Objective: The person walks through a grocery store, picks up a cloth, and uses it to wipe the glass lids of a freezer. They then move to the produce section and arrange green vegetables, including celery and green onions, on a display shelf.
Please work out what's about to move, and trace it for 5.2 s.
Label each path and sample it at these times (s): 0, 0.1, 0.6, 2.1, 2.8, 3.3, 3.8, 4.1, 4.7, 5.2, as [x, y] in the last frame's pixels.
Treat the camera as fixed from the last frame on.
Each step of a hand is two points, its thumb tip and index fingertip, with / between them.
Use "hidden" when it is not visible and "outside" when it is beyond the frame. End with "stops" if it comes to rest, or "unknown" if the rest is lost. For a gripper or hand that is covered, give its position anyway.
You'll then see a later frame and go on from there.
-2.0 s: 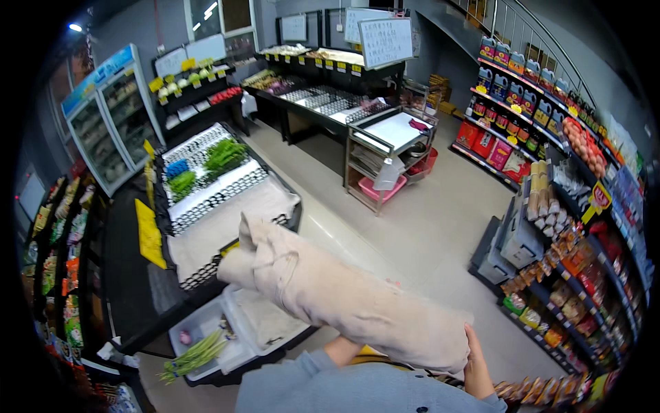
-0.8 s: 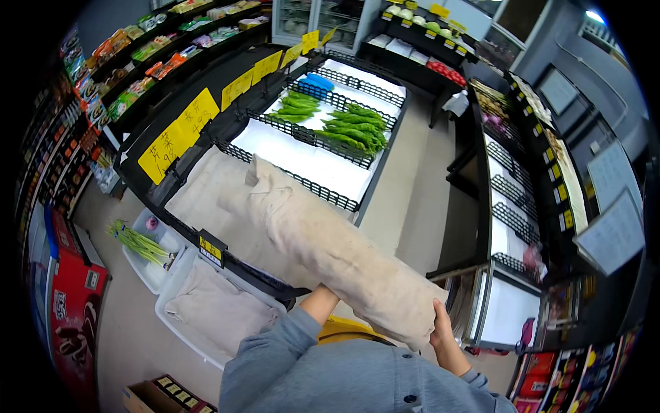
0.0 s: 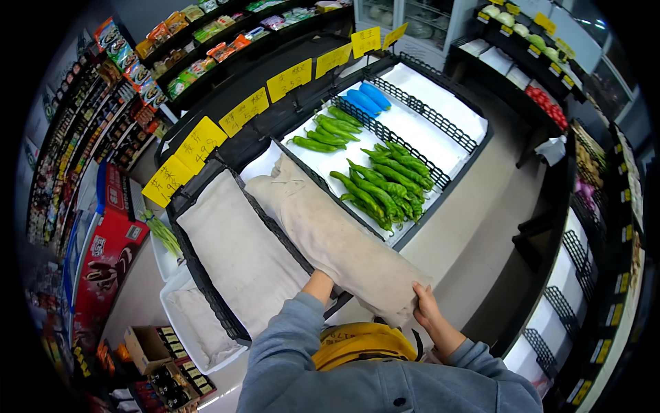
beige wrapping cloth: [335, 240] [331, 238] [326, 244] [349, 225] [353, 223] [344, 222] [337, 210] [334, 206] [352, 188] [357, 191]
left hand: [345, 235]/[351, 229] [332, 228]/[341, 226] [308, 245]/[315, 239] [303, 306]/[306, 296] [368, 327]/[370, 323] [365, 312]/[365, 302] [326, 268]/[321, 257] [313, 261]/[312, 259] [328, 285]/[324, 278] [379, 306]/[358, 287]
right hand: [415, 287]/[416, 280] [403, 277]/[406, 272] [389, 292]/[396, 264] [438, 271]/[434, 271] [448, 293]/[441, 297] [403, 276]/[396, 261] [356, 248]/[354, 241] [349, 226]/[349, 223] [353, 204]/[343, 196] [389, 291]/[370, 280]

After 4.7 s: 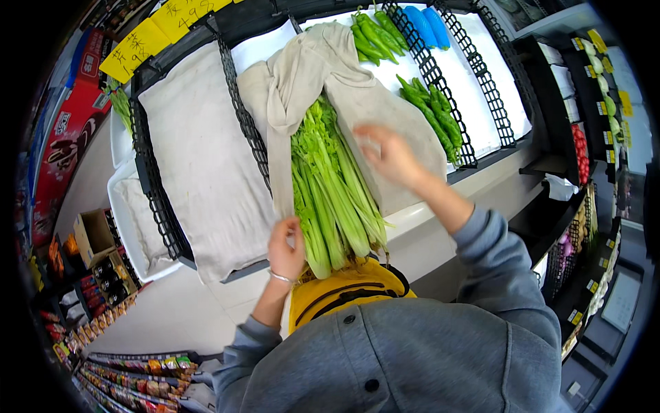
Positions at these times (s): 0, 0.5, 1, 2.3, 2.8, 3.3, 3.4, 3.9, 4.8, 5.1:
beige wrapping cloth: [366, 114] [366, 138] stops
slim pale celery bunch: [335, 181] [335, 181] [354, 181] [431, 225] [261, 182] [181, 159] [177, 159] [195, 158] [186, 178] [186, 178]
thin rooted celery bunch: [349, 176] [349, 176] [349, 176] [349, 176] [349, 176] [349, 176] [349, 176] [349, 176] [349, 176] [337, 183]
left hand: [296, 228]/[294, 218] [343, 261]/[328, 234] [332, 248]/[314, 234] [341, 246]/[326, 229] [317, 262]/[304, 247] [229, 234]/[206, 231] [224, 227]/[198, 223] [240, 227]/[226, 226] [327, 252]/[325, 247] [321, 251]/[323, 243]
right hand: [366, 146]/[360, 130] [360, 253]/[345, 234] [380, 238]/[384, 207] [489, 324]/[456, 315] [325, 310]/[322, 270] [337, 291]/[334, 278] [343, 289]/[340, 276] [344, 294]/[343, 282] [339, 267]/[336, 250] [348, 252]/[352, 242]

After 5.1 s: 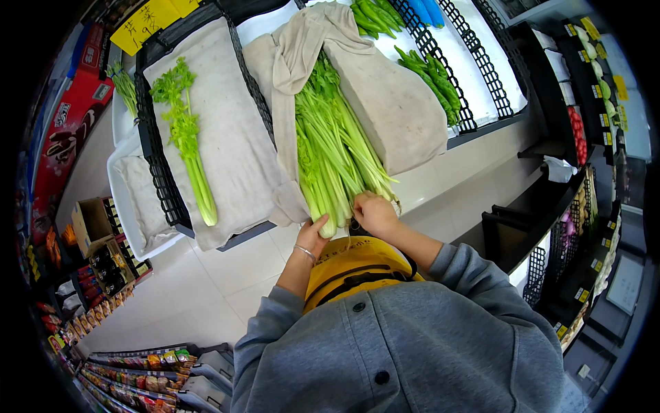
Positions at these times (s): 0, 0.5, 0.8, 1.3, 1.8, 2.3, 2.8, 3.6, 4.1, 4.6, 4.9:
beige wrapping cloth: [372, 98] [372, 98] [372, 98] [372, 98] [372, 98] [372, 98] [372, 98] [357, 77] [366, 120] [324, 84] [324, 84]
large leafy celery bunch: [313, 165] [313, 165] [313, 162] [316, 168] [317, 171] [320, 158] [360, 134] [380, 141] [430, 85] [401, 56] [248, 102]
dark-leaved celery bunch: hidden hidden hidden hidden [339, 181] [339, 164] [360, 151] [388, 122] [412, 98] [383, 79] [276, 90]
thin rooted celery bunch: [340, 139] [336, 138] [340, 135] [344, 142] [342, 130] [340, 121] [323, 123] stops
left hand: [324, 214]/[326, 209] [324, 213]/[330, 207] [324, 214]/[330, 208] [322, 213]/[334, 205] [316, 206]/[334, 198] [338, 187]/[349, 180] [389, 181]/[369, 168] [293, 74]/[283, 73] [251, 84]/[245, 84] [358, 133]/[358, 115] [290, 160]/[281, 136]
right hand: [352, 213]/[356, 202] [353, 201]/[357, 183] [361, 198]/[365, 185] [382, 168]/[386, 153] [373, 194]/[373, 181] [363, 178]/[366, 163] [361, 136]/[359, 147] [395, 184]/[402, 139] [520, 166]/[457, 159] [486, 203]/[424, 171] [324, 213]/[321, 148]

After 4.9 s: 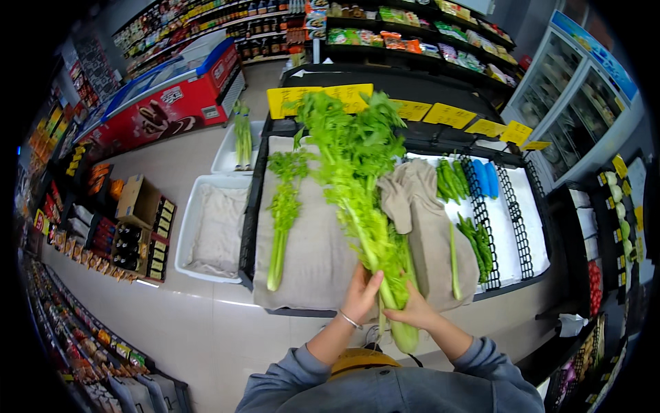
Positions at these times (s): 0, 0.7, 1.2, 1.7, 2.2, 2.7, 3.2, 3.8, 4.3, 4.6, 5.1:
large leafy celery bunch: [366, 222] [299, 239] [302, 206] [302, 230] [297, 234] [297, 243] [299, 245] [299, 240] [290, 221] [295, 230] [295, 229]
dark-leaved celery bunch: [384, 222] [317, 236] [335, 221] [328, 223] stops
long leafy celery stalk: hidden hidden hidden hidden hidden hidden [324, 244] [341, 230] [351, 209] [339, 214] [326, 225]
left hand: [381, 271]/[377, 254] [301, 275]/[311, 277] [306, 268]/[293, 258] [299, 273]/[295, 267] [288, 268]/[288, 263] [299, 276]/[308, 271] [323, 282]/[322, 278] [330, 281]/[325, 278] [326, 273]/[320, 271] [314, 267]/[312, 268] [304, 266]/[307, 263]
right hand: [385, 314]/[396, 272] [313, 290]/[315, 286] [325, 285]/[338, 270] [311, 283]/[305, 272] [252, 343]/[235, 327] [319, 303]/[320, 297] [333, 304]/[340, 300] [348, 301]/[351, 300] [344, 293]/[348, 291] [327, 293]/[333, 288] [308, 294]/[310, 288]

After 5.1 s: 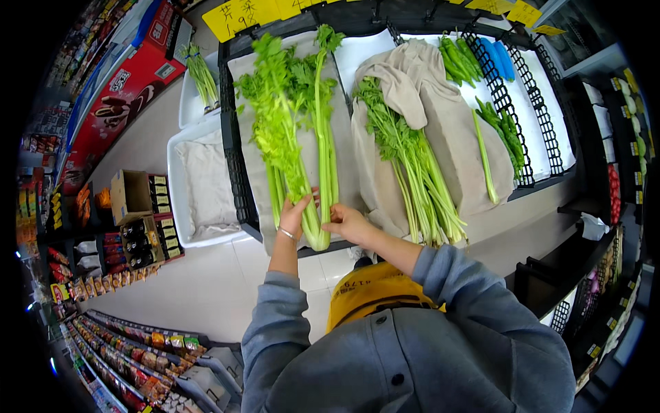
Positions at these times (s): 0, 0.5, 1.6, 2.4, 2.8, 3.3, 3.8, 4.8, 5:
large leafy celery bunch: [286, 155] [293, 152] [288, 145] [305, 158] [277, 148] [206, 137] [241, 114] [318, 84] [332, 77]
long leafy celery stalk: [321, 139] [300, 125] [276, 73] [338, 115] [486, 101] [468, 130] [475, 148] stops
left hand: [308, 195]/[311, 189] [293, 171]/[284, 164] [286, 102]/[283, 102] [333, 225]/[320, 224] [297, 236]/[305, 230] [221, 278]/[250, 253] [260, 274]/[280, 242] [316, 203]/[328, 204] [313, 206]/[323, 204]
right hand: [323, 227]/[323, 218] [312, 234]/[321, 225] [294, 168]/[301, 159] [326, 233]/[323, 226] [406, 221]/[408, 208] [484, 200]/[488, 192] [442, 172]/[447, 157] [342, 127]/[346, 115] [335, 140]/[343, 127]

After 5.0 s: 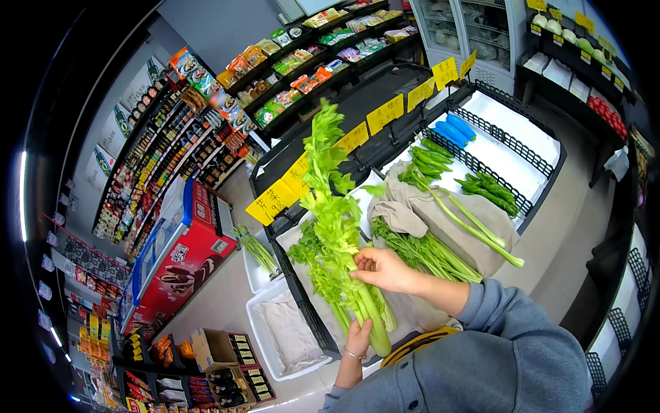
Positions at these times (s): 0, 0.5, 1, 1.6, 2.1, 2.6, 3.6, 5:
large leafy celery bunch: [340, 243] [333, 250] [336, 253] [346, 270] [382, 265] [333, 311] [326, 278] [342, 285]
celery leaf sprig: hidden hidden hidden [425, 147] [422, 184] [508, 170] [444, 325] [487, 229]
left hand: [366, 319]/[374, 316] [370, 328]/[366, 314] [363, 339]/[357, 327] [347, 351]/[339, 334] [381, 340]/[370, 328] [336, 371]/[330, 363] [358, 324]/[337, 321] [461, 291]/[464, 277]
right hand: [352, 276]/[355, 268] [356, 280]/[363, 270] [388, 254]/[388, 247] [415, 193]/[405, 190] [421, 176]/[423, 173] [499, 151]/[496, 154] [441, 302]/[434, 303] [477, 297]/[479, 292]

